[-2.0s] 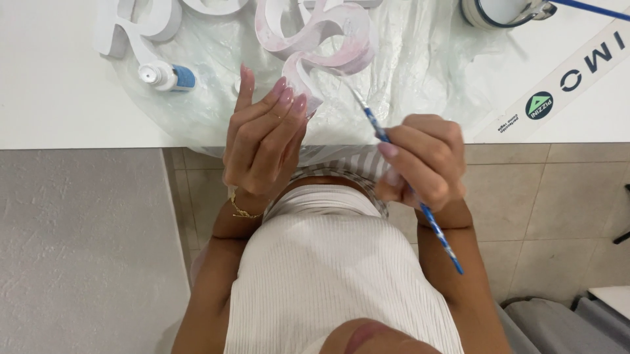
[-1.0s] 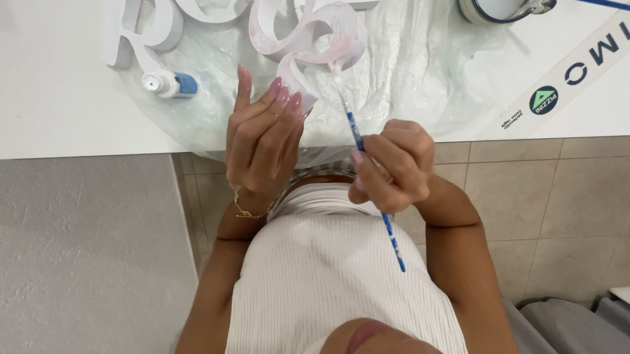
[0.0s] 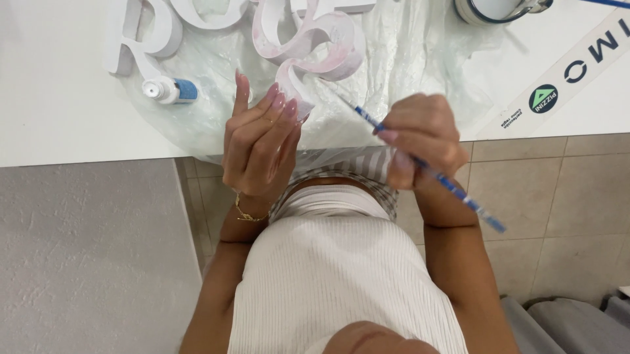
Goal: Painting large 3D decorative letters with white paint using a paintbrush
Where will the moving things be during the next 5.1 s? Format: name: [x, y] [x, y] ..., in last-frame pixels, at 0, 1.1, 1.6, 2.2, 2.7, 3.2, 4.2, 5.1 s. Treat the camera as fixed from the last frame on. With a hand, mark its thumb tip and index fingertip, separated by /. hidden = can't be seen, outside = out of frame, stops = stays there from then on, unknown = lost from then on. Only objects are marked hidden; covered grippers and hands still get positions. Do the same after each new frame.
white joined 3D letters "Sa" with pink traces: [306, 47] [301, 41] [299, 39] [306, 40] [302, 40] [320, 51] [309, 44] [311, 55]
blue paint-stained paintbrush: [413, 155] [379, 174] [392, 165] [423, 159] [415, 167] [484, 43] [462, 185] [362, 152]
left hand: [302, 110]/[291, 113] [299, 103]/[289, 104] [299, 101]/[290, 104] [304, 103]/[293, 105] [299, 103]/[289, 104] [290, 113]/[286, 116] [302, 111]/[289, 112] [295, 118]/[281, 120]
right hand: [400, 137]/[392, 140] [381, 167]/[365, 155] [389, 155]/[376, 146] [407, 136]/[388, 139] [408, 142]/[390, 151] [499, 23]/[466, 42] [444, 157]/[430, 163] [369, 154]/[347, 138]

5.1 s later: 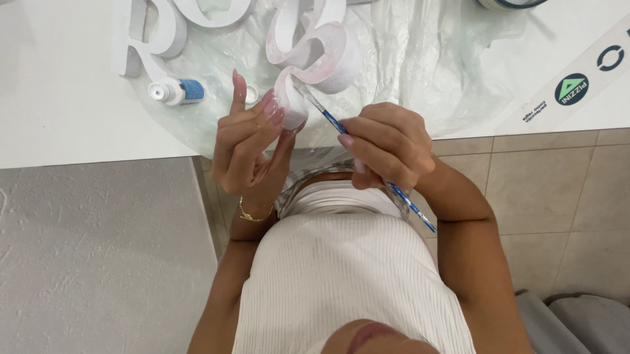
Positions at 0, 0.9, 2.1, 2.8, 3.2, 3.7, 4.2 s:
white joined 3D letters "Sa" with pink traces: [310, 53] [327, 58] [315, 56] [304, 73] [352, 99] [339, 89] [339, 89]
blue paint-stained paintbrush: [364, 153] [477, 98] [382, 165] [591, 162] [575, 123] [537, 97] [423, 112]
left hand: [295, 119]/[280, 122] [322, 122]/[319, 133] [296, 123]/[270, 126] [266, 138]/[232, 131] [306, 128]/[293, 118] [321, 129]/[286, 114] [198, 93]/[114, 103]
right hand: [371, 156]/[349, 139] [446, 87]/[415, 83] [384, 161]/[371, 150] [597, 222]/outside [600, 132]/[581, 123] [559, 103]/[539, 105] [416, 99]/[418, 104]

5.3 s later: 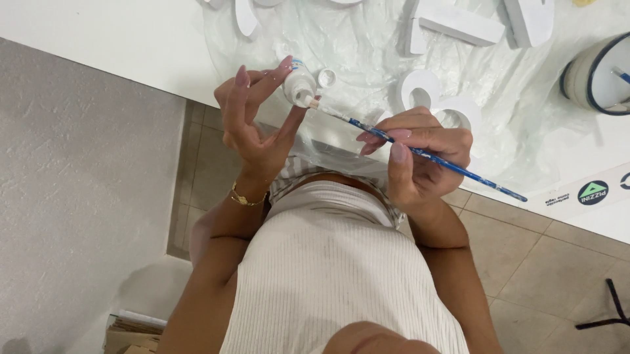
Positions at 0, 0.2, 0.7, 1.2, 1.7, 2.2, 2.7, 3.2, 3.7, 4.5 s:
white joined 3D letters "Sa" with pink traces: [435, 103] [435, 103] [435, 103] [435, 103] [435, 103] [437, 122] [440, 127] [436, 139] [419, 118] [453, 86]
blue paint-stained paintbrush: [418, 150] [467, 167] [600, 209] [590, 215] [564, 206] [514, 198] [514, 202] [575, 195] [564, 203] [625, 184]
small white bottle with blue label: [299, 84] [273, 77] [267, 49] [275, 42] stops
left hand: [307, 96]/[244, 74] [292, 87]/[217, 69] [268, 84]/[186, 69] [272, 59]/[261, 52] [363, 136]/[361, 110] [357, 143]/[364, 119] [371, 139]/[362, 133] [374, 144]/[371, 123] [353, 126]/[354, 118] [387, 106]/[386, 96]
right hand: [398, 136]/[393, 133] [462, 159]/[461, 157] [618, 227]/[606, 220] [602, 218]/[591, 210] [559, 223]/[566, 214] [490, 215]/[499, 202] [494, 216]/[504, 203] [537, 215]/[567, 199] [580, 209]/[556, 198] [615, 175]/[584, 164]

